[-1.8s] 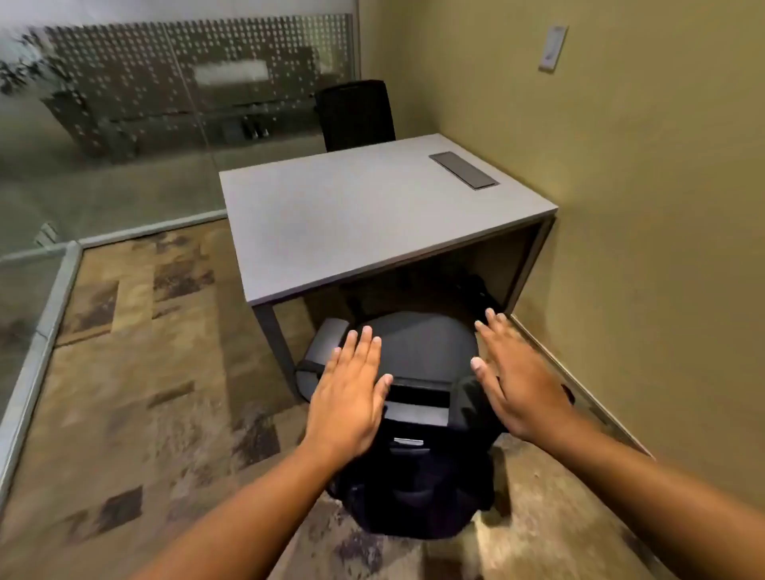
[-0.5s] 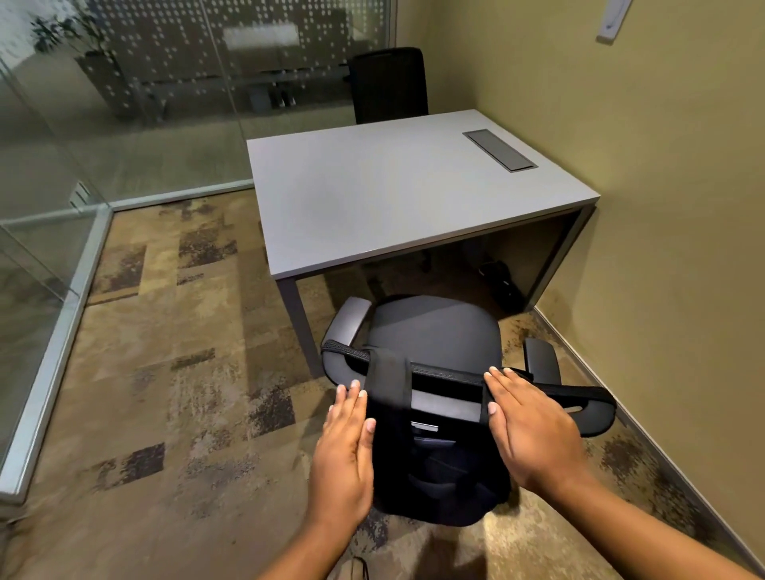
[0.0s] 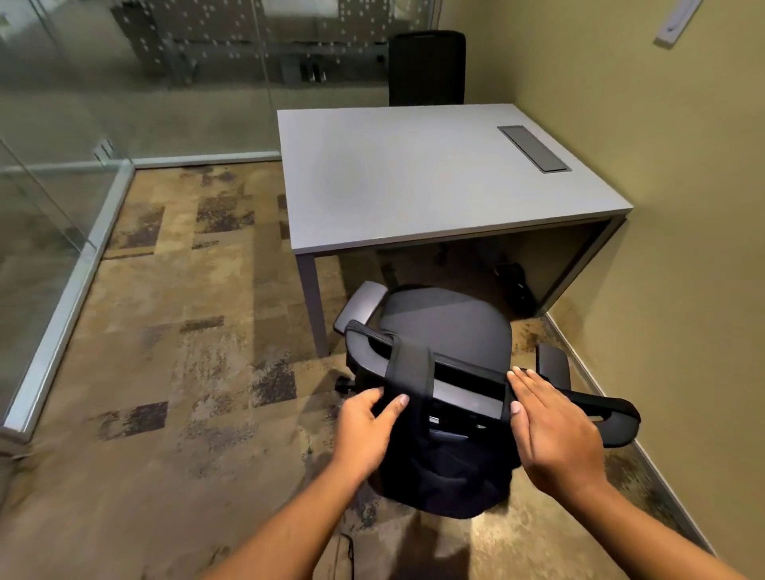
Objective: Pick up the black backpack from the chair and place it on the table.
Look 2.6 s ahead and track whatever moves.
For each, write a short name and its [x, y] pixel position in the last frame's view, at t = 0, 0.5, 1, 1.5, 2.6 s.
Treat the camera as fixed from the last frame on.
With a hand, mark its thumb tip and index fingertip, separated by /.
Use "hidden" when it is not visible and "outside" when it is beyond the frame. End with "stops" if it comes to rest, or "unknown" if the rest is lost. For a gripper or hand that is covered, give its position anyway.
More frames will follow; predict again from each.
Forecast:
black backpack: [442, 460] [408, 446] [392, 447] [470, 476] outside
black office chair with armrests: [448, 359] [440, 354] [440, 360] [431, 332] [431, 332]
left hand: [404, 398]/[411, 401] [354, 364]/[326, 400] [362, 399]/[320, 429] [481, 433]/[416, 437] [645, 398]/[573, 428]
right hand: [514, 402]/[511, 375] [530, 394]/[524, 370] [518, 394]/[513, 367] [539, 482]/[548, 425] outside

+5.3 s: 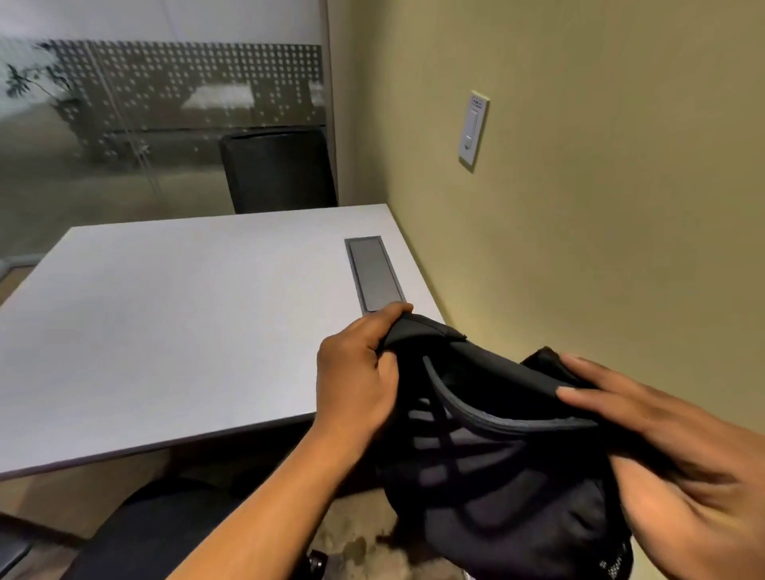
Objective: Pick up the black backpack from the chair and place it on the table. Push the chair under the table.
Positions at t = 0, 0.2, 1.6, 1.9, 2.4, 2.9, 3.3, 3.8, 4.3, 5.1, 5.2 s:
black backpack: hidden hidden [416, 221] [420, 226] [416, 214] [319, 332] stops

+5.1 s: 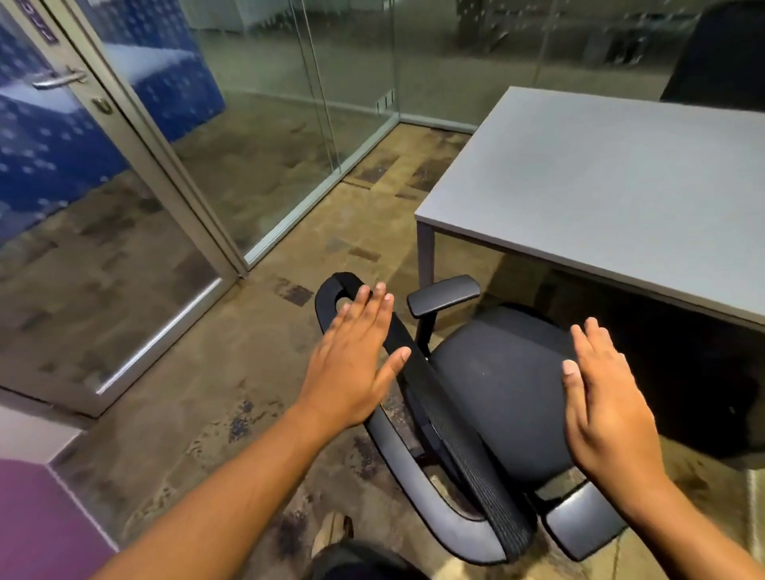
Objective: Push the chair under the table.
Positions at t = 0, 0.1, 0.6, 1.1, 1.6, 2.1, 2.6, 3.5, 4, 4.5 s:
black office chair with armrests: [469, 413] [469, 413] [469, 413] [480, 410] [489, 406] [504, 401] [547, 388] [603, 358] [634, 323] [652, 296]
left hand: [406, 347]/[388, 290] [402, 333]/[390, 279] [364, 316]/[383, 275] [361, 331]/[387, 306] [378, 332]/[401, 308] [417, 338]/[433, 313] [500, 339]/[503, 311] [586, 301]/[583, 286] [624, 254]/[617, 244] [633, 235]/[627, 226]
right hand: [566, 365]/[572, 331] [566, 363]/[574, 328] [460, 396]/[503, 376] [423, 442]/[461, 434] [444, 450]/[471, 434] [514, 453]/[530, 434] [645, 439]/[643, 420] [762, 367]/[750, 352] outside/[762, 290] outside/[764, 267]

